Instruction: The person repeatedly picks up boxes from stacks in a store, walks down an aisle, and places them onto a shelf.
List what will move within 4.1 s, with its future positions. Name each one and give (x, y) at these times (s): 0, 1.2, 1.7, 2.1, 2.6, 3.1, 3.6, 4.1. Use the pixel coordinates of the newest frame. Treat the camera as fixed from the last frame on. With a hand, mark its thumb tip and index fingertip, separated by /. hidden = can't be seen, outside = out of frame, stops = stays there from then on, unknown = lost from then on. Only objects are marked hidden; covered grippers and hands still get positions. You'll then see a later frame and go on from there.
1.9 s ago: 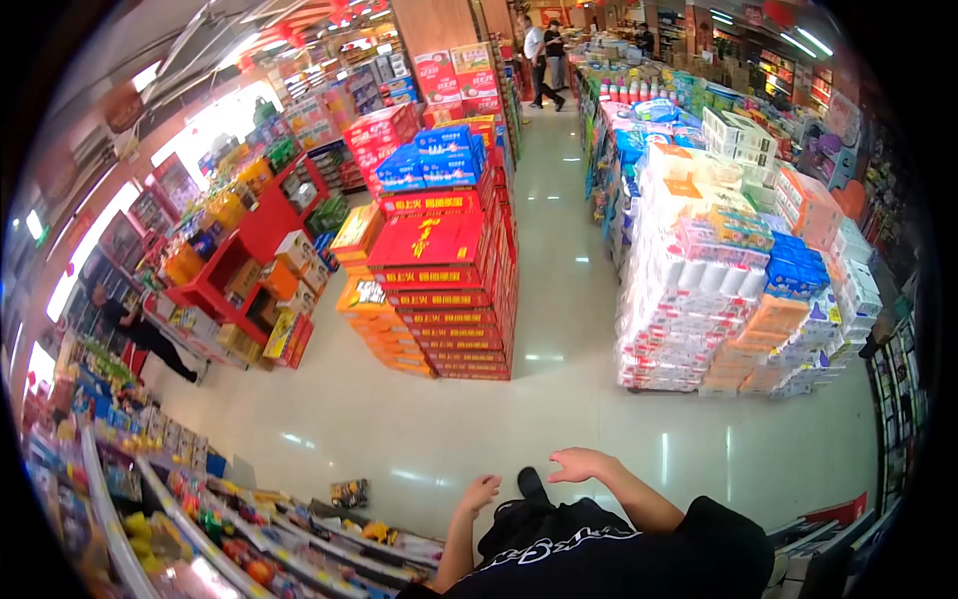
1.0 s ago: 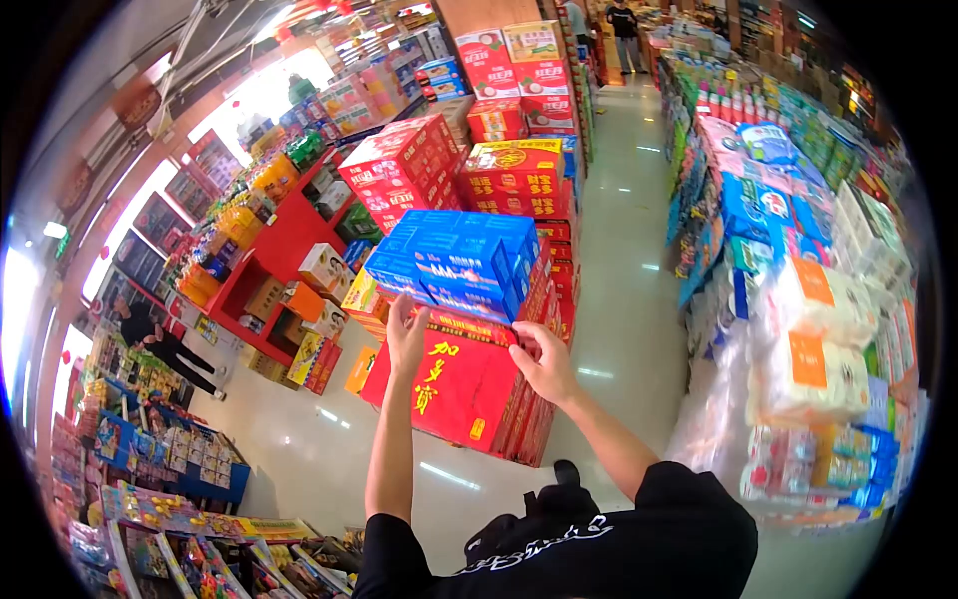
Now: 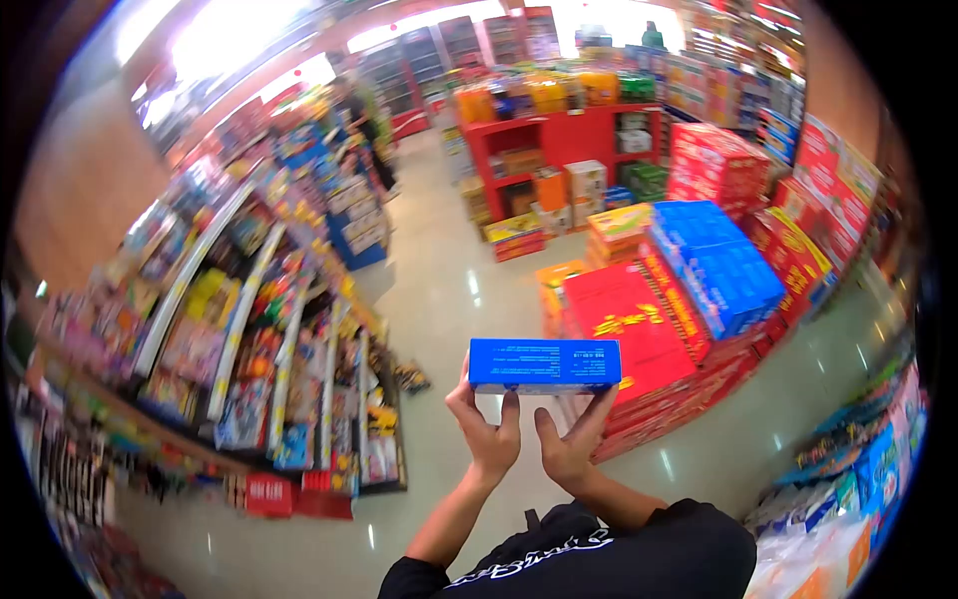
blue mosquito repellent box: (543, 365) (170, 591) (135, 579) (121, 555) (103, 525) (91, 480) (88, 437) (97, 410)
left hand: (510, 393)/(476, 379) outside (143, 592)/(137, 598) (129, 566)/(122, 572) (111, 534)/(104, 539) (99, 492)/(92, 489) (94, 445)/(91, 440) (102, 412)/(103, 406)
right hand: (539, 416)/(608, 375) (171, 594)/(153, 561) (136, 581)/(124, 557) (123, 557)/(116, 539) (105, 526)/(101, 512) (95, 485)/(92, 473) (94, 443)/(94, 437) (99, 413)/(103, 407)

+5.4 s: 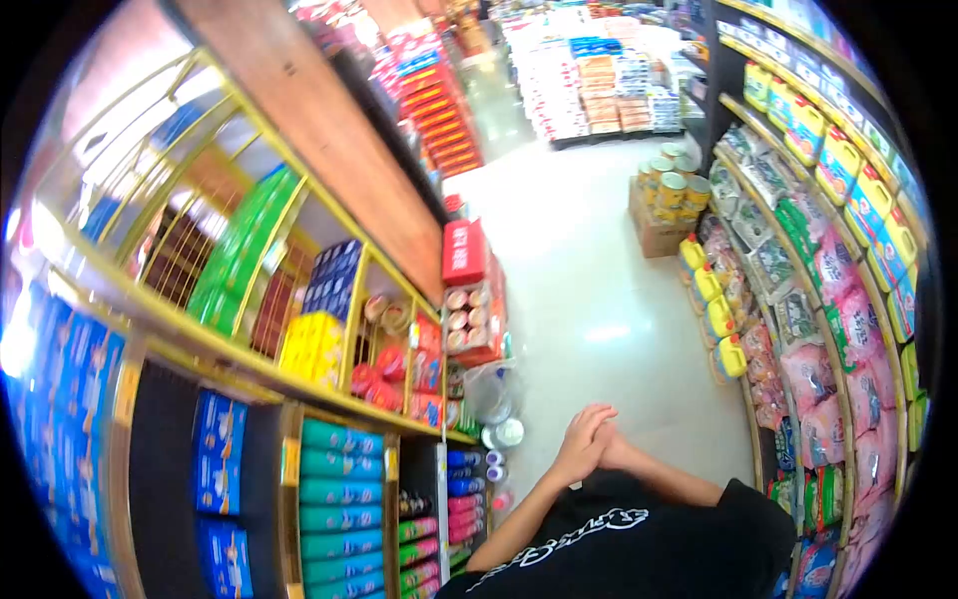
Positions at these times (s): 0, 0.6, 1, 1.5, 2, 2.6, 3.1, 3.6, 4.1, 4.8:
left hand: (607, 426)/(609, 412) (554, 291)/(568, 310) (572, 167)/(582, 182) (524, 152)/(526, 165) (487, 124)/(488, 133) (470, 90)/(471, 96) (442, 93)/(441, 99) (420, 65)/(416, 64) (420, 64)/(416, 60) (439, 58)/(428, 58)
right hand: (572, 444)/(567, 429) (579, 294)/(580, 282) (570, 202)/(575, 196) (540, 126)/(543, 124) (511, 109)/(516, 110) (485, 95)/(490, 96) (451, 76)/(453, 80) (441, 62)/(443, 61) (437, 59)/(439, 54) (437, 57)/(434, 58)

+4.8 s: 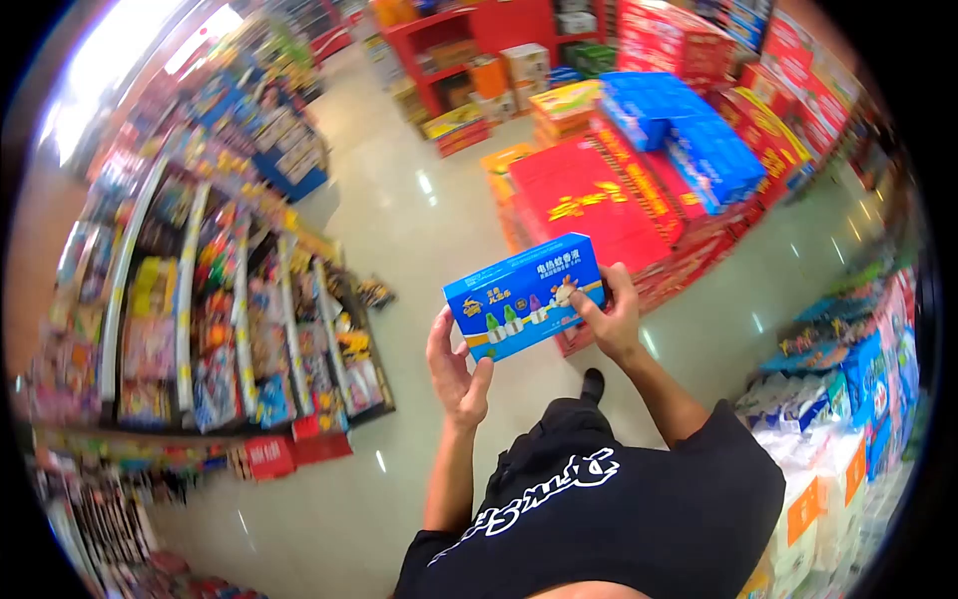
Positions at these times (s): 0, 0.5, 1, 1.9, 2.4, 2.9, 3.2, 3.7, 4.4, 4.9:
blue mosquito repellent box: (525, 298) (312, 499) (245, 568) (192, 564) (167, 542) (154, 531) (132, 503) (108, 461) (106, 432) (107, 432)
left hand: (484, 360)/(441, 318) (303, 551)/(281, 537) (245, 593)/(239, 594) (192, 583)/(192, 583) (174, 559)/(172, 558) (157, 543)/(156, 543) (130, 518)/(127, 516) (107, 478)/(104, 476) (98, 451)/(100, 444) (111, 486)/(109, 477)
right hand: (572, 298)/(581, 277) (323, 479)/(332, 468) (244, 554)/(245, 547) (184, 557)/(183, 551) (156, 535)/(152, 528) (144, 523)/(140, 518) (127, 502)/(122, 494) (106, 470)/(103, 459) (100, 449)/(100, 440) (119, 485)/(119, 476)

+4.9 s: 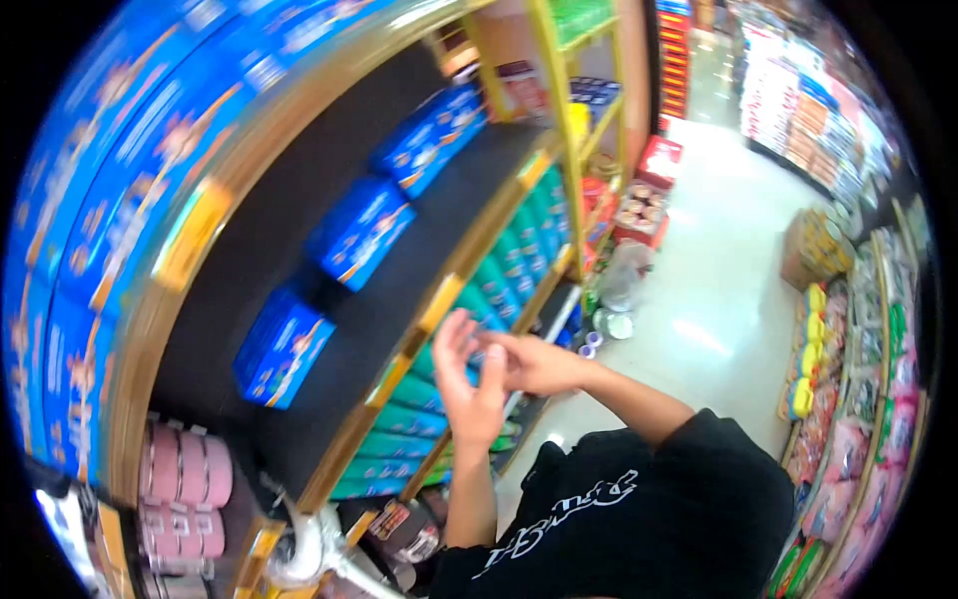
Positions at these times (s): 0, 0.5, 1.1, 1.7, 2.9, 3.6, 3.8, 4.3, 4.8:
left hand: (509, 349)/(472, 318) (739, 344)/(730, 345) (775, 232)/(773, 237) (781, 144)/(780, 153) (723, 78)/(717, 82) (701, 51)/(697, 53) (690, 35)/(688, 36) (678, 10)/(674, 5) (672, 5)/outside
right hand: (502, 384)/(485, 341) (744, 338)/(741, 321) (777, 204)/(774, 201) (782, 132)/(778, 134) (733, 53)/(732, 55) (710, 32)/(709, 35) (706, 28)/(707, 31) (692, 16)/(694, 18) (689, 12)/(691, 12)

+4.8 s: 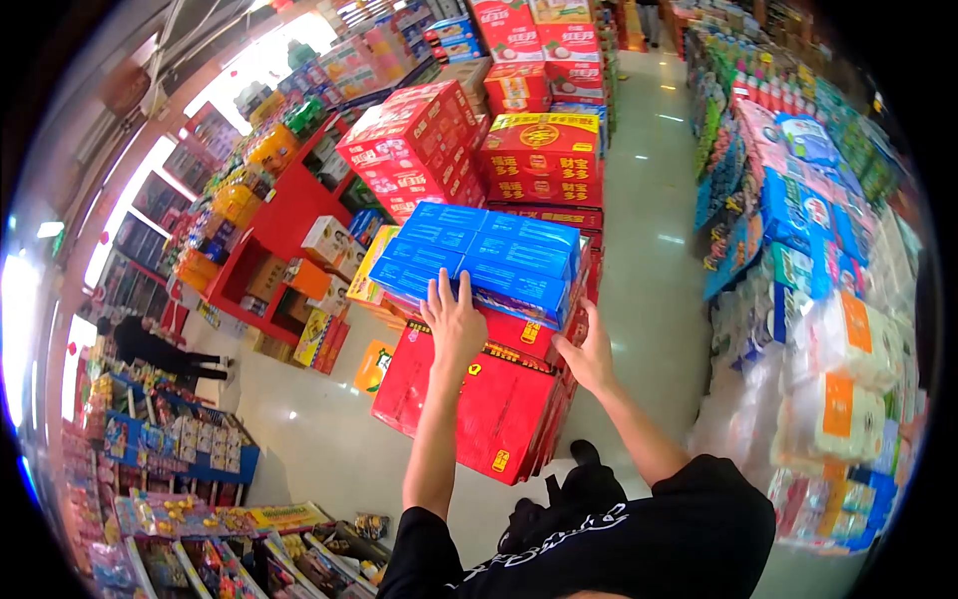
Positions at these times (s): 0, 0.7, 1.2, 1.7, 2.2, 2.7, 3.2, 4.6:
blue mosquito repellent box: (516, 292) (527, 464) outside outside hidden hidden hidden hidden
left hand: (471, 311)/(457, 273) (497, 521)/(465, 511) outside unknown
right hand: (558, 337)/(580, 304) (578, 447)/(568, 434) outside outside unknown

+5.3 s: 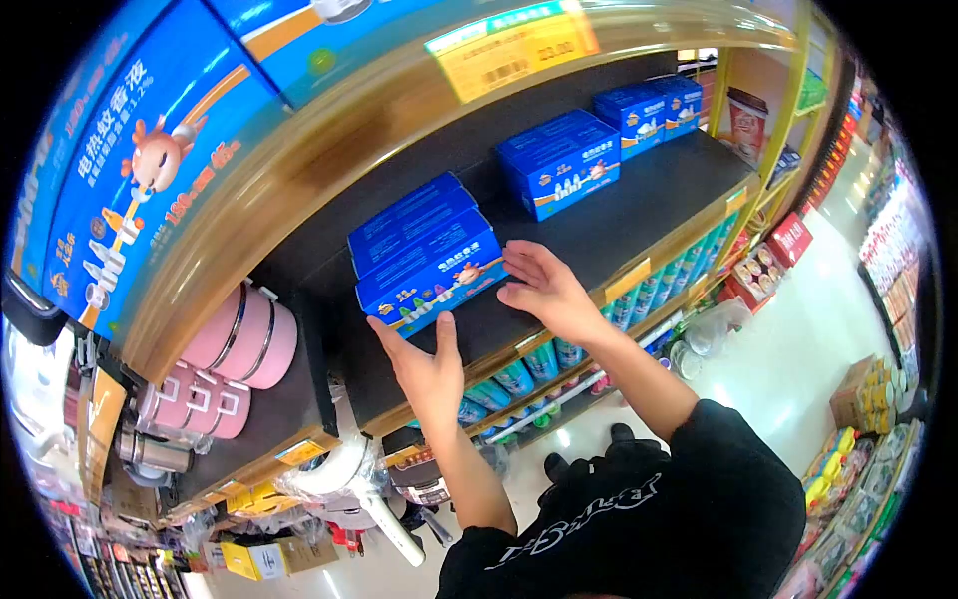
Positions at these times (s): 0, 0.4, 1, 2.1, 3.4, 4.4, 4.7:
blue mosquito repellent box: (434, 280) (467, 275) hidden hidden hidden hidden hidden
left hand: (445, 313)/(374, 317) (456, 295)/(385, 307) (861, 325)/(859, 305) (904, 256)/(903, 254) (882, 161)/(882, 161) (839, 97)/(839, 100) (829, 86)/(825, 85)
right hand: (505, 294)/(507, 248) (717, 303)/(721, 268) (842, 361)/(840, 347) (892, 252)/(889, 247) (874, 163)/(872, 161) (851, 109)/(852, 108) (849, 105)/(849, 105)

